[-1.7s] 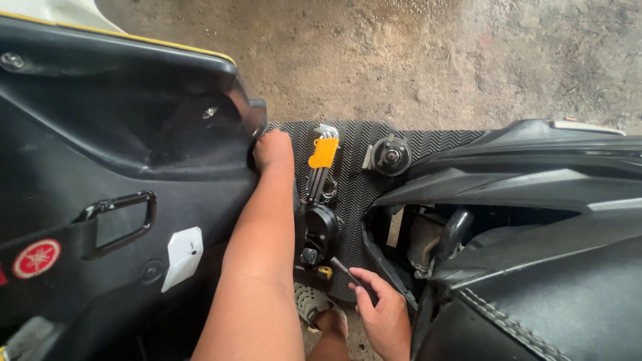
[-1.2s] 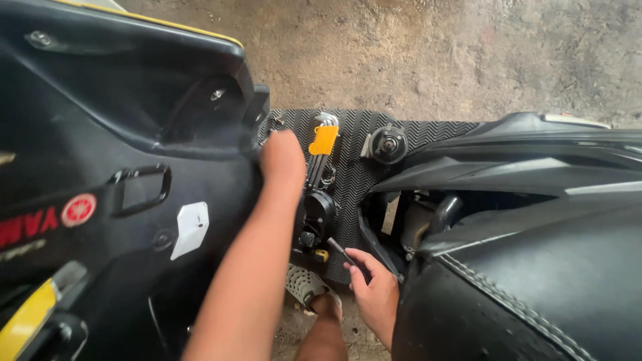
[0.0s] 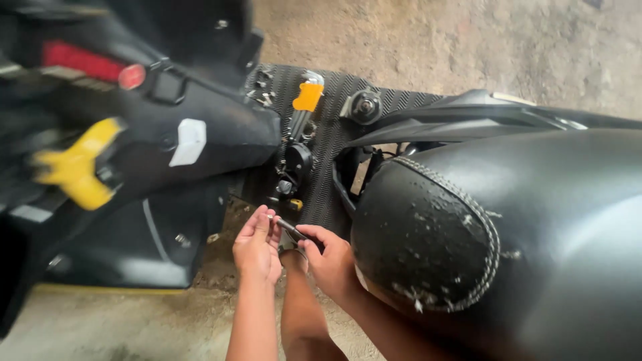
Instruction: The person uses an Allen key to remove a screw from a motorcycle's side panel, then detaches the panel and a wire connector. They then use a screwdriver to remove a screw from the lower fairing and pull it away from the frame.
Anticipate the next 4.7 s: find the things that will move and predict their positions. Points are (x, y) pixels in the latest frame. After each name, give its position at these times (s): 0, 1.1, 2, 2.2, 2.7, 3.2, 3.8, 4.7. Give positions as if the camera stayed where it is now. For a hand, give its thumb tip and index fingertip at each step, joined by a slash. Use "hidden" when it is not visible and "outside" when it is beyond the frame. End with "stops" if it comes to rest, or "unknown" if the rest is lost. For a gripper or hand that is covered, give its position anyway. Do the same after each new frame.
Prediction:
L-shaped metal socket wrench: (294, 230) (275, 254) (253, 200) (248, 193) (247, 189) stops
small metal screw: (273, 216) (255, 249) (235, 197) (227, 190) (233, 188) hidden hidden hidden
left hand: (263, 215)/(265, 209) (251, 249)/(253, 239) (239, 201)/(240, 197) (238, 198)/(239, 195) (236, 197)/(245, 216) (241, 200)/(239, 212) (244, 200)/(235, 208) (245, 203)/(235, 210)
right hand: (308, 241)/(301, 228) (291, 262)/(281, 252) (266, 202)/(256, 198) (262, 197)/(253, 194) (260, 191)/(253, 186) (262, 189)/(254, 183) (256, 196)/(256, 190) (260, 187)/(256, 185)

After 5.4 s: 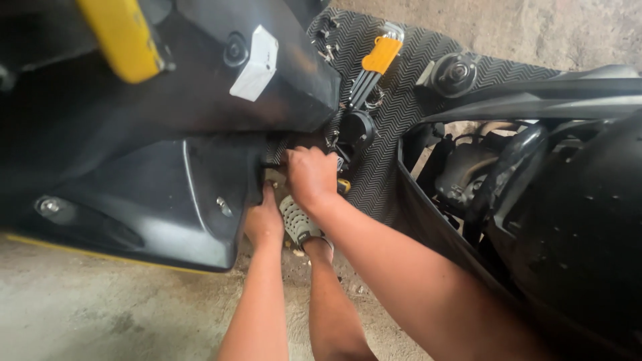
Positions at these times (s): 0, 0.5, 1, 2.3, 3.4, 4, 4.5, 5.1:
L-shaped metal socket wrench: (278, 166) (274, 165) (277, 161) (281, 162) (277, 165) (276, 169) (288, 308) outside
left hand: (267, 182)/(252, 183) (265, 178)/(266, 183) (269, 177)/(272, 186) (274, 172)/(278, 178) (274, 177)/(277, 184) (271, 183)/(278, 196) (290, 309)/(295, 289) outside
right hand: (285, 169)/(285, 161) (282, 167)/(283, 165) (285, 173)/(290, 162) (293, 172)/(291, 162) (278, 174)/(290, 168) (287, 183)/(288, 179) (291, 339)/(285, 326) outside

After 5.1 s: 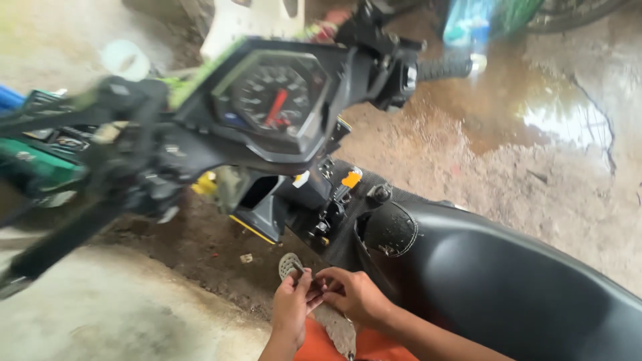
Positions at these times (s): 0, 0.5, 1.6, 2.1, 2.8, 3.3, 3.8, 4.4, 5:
L-shaped metal socket wrench: (306, 277) (267, 316) (207, 326) (158, 306) (140, 199) (111, 166) (132, 148) (135, 117) (157, 169)
left hand: (306, 273)/(312, 272) (252, 320)/(255, 311) (187, 295)/(195, 299) (137, 265)/(147, 268) (125, 171)/(137, 166) (96, 140)/(116, 127) (116, 120)/(130, 114) (128, 91)/(133, 91) (162, 137)/(170, 137)
right hand: (325, 297)/(319, 276) (287, 312)/(289, 297) (217, 343)/(228, 333) (165, 314)/(180, 301) (150, 219)/(157, 207) (118, 190)/(130, 178) (143, 167)/(154, 159) (149, 142)/(161, 137) (137, 283)/(161, 265)

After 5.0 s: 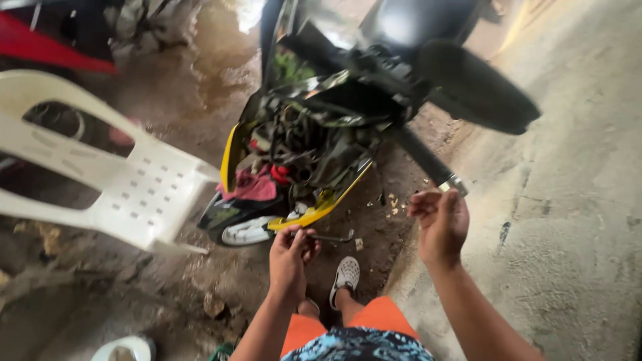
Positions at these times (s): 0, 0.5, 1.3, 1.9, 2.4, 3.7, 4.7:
L-shaped metal socket wrench: (330, 239) (348, 232) (372, 232) (377, 230) (380, 230) (409, 173) (374, 109)
scooter handlebar with speedometer and mirrors: (326, 75) (326, 75) (326, 75) (309, 74) (314, 65) (317, 83) (317, 83)
left hand: (300, 232)/(299, 228) (321, 218)/(321, 215) (344, 219)/(343, 216) (350, 218)/(350, 216) (354, 218)/(353, 217) (395, 203)/(387, 204) (376, 133)/(374, 135)
right hand: (450, 191)/(430, 190) (484, 196)/(462, 198) (507, 173)/(466, 169) (447, 173)/(451, 158) (427, 190)/(437, 175) (411, 167)/(410, 167) (373, 112)/(373, 113)

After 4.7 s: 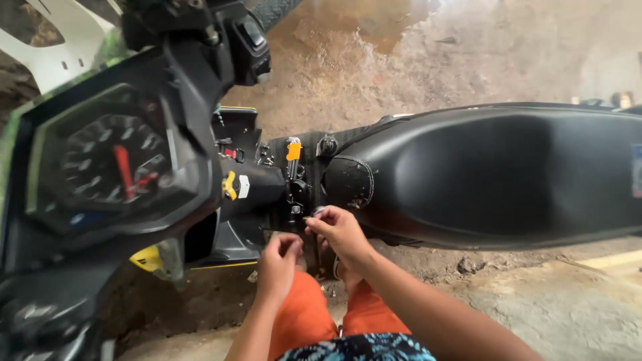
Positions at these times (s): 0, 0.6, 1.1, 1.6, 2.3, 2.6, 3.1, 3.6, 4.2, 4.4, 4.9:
L-shaped metal socket wrench: (316, 219) (309, 160) (317, 152) (317, 153) (318, 152) (319, 152) (319, 153) (317, 158) (296, 220) (280, 250) (274, 307)
left hand: (296, 242)/(296, 239) (294, 141)/(286, 134) (280, 118)/(279, 117) (280, 117)/(279, 120) (286, 114)/(289, 115) (304, 131)/(302, 127) (289, 117)/(286, 120) (282, 118)/(281, 120) (272, 213)/(278, 215) (259, 252)/(270, 251) (251, 308)/(262, 307)
right hand: (309, 221)/(312, 222) (308, 164)/(306, 161) (317, 154)/(316, 150) (316, 156)/(315, 152) (316, 156)/(316, 152) (317, 154)/(316, 151) (317, 156)/(317, 153) (316, 162)/(316, 158) (296, 225)/(296, 221) (282, 259)/(281, 256) (275, 320)/(277, 311)

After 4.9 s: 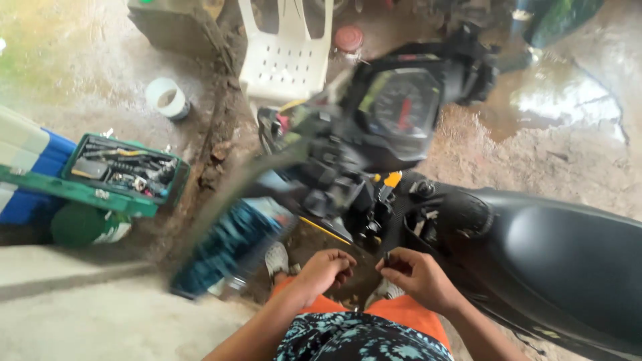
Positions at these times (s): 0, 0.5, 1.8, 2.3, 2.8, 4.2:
left hand: (346, 260)/(353, 264) (286, 230)/(290, 231) (265, 149)/(270, 152) (313, 184)/(316, 187) (332, 184)/(333, 190) (348, 183)/(353, 186)
right hand: (386, 271)/(384, 267) (304, 247)/(306, 241) (360, 189)/(371, 192) unknown

